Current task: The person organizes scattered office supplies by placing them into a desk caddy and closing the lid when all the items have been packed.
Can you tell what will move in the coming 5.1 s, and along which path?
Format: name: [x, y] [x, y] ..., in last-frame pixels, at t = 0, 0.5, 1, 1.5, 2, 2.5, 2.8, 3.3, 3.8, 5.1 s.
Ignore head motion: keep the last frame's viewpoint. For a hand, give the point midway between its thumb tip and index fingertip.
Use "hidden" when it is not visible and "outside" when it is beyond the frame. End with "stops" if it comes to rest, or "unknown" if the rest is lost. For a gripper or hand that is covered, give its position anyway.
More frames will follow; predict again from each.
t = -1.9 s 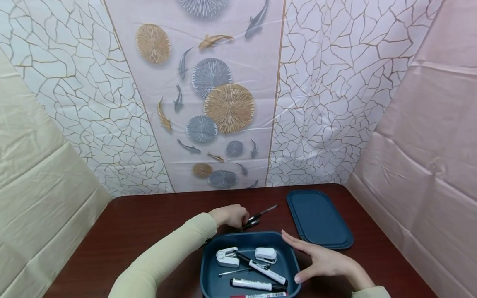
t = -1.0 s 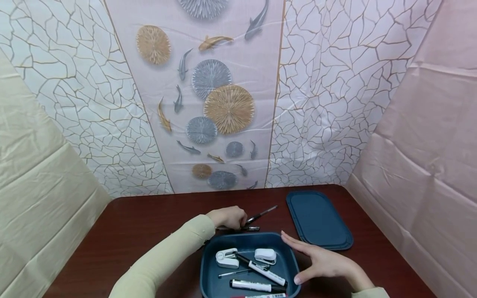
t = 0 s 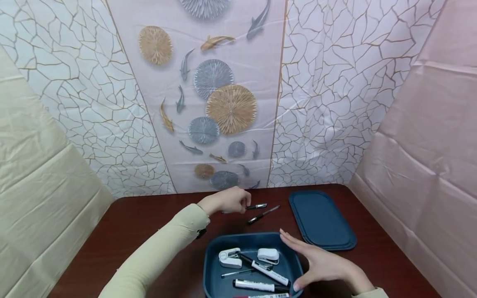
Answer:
black gel pen with silver clip: [247, 208] [248, 211] [247, 225] [248, 237] [248, 247] [247, 251] [244, 252] stops
left hand: [252, 208] [252, 212] [251, 226] [252, 237] [252, 246] [251, 249] [251, 251] [253, 246] [257, 217] [272, 177]

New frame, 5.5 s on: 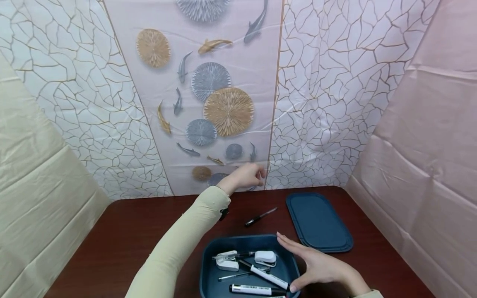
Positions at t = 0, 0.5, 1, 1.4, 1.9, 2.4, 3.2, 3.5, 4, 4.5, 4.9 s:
clear pen with black cap: [261, 217] [261, 217] [261, 217] [260, 216] [261, 216] [259, 215] [255, 211] [254, 202] [255, 182] [249, 170] [248, 168]
left hand: [268, 180] [267, 201] [268, 211] [267, 215] [262, 216] [261, 217] [256, 212] [255, 202] [255, 185] [254, 169] [251, 168]

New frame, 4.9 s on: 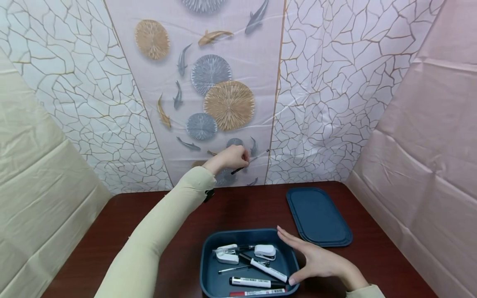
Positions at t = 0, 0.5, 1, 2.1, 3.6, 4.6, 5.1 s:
clear pen with black cap: [248, 163] [255, 175] [256, 191] [239, 244] [237, 264] [229, 275] [229, 275]
left hand: [252, 163] [256, 177] [257, 193] [239, 246] [234, 268] [232, 237] [215, 223]

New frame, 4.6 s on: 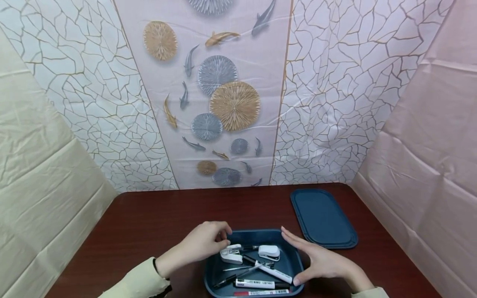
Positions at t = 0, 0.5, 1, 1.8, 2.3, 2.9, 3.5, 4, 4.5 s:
left hand: [236, 237] [219, 223] [217, 250] [217, 253] [215, 249] [214, 233] [231, 193] [266, 179] [289, 181]
right hand: [291, 249] [291, 250] [292, 251] [288, 250] [285, 245] [283, 239] [286, 215] [309, 191] [330, 185]

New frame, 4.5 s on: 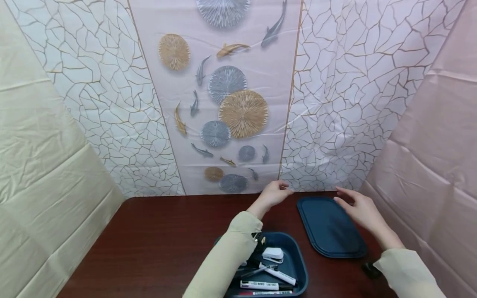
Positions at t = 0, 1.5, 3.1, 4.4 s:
dark blue plastic lid: [332, 227] [331, 226] [331, 216] [332, 179]
left hand: [296, 187] [309, 212] [307, 201] [305, 166]
right hand: [338, 192] [353, 217] [357, 211] [365, 171]

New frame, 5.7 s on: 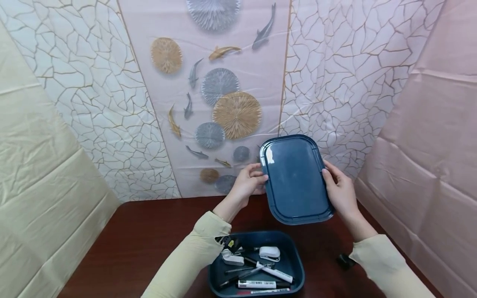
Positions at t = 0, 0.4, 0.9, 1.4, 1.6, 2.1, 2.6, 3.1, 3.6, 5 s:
dark blue plastic lid: [297, 180] [290, 186] [277, 204] [272, 214] [270, 215] [262, 203] [252, 191] [251, 194] [253, 192] [259, 185]
left hand: [269, 168] [254, 158] [250, 159] [252, 165] [249, 168] [236, 163] [221, 162] [217, 159] [216, 162] [219, 171]
right hand: [327, 163] [315, 163] [298, 173] [289, 180] [287, 180] [292, 179] [299, 182] [295, 184] [297, 181] [301, 180]

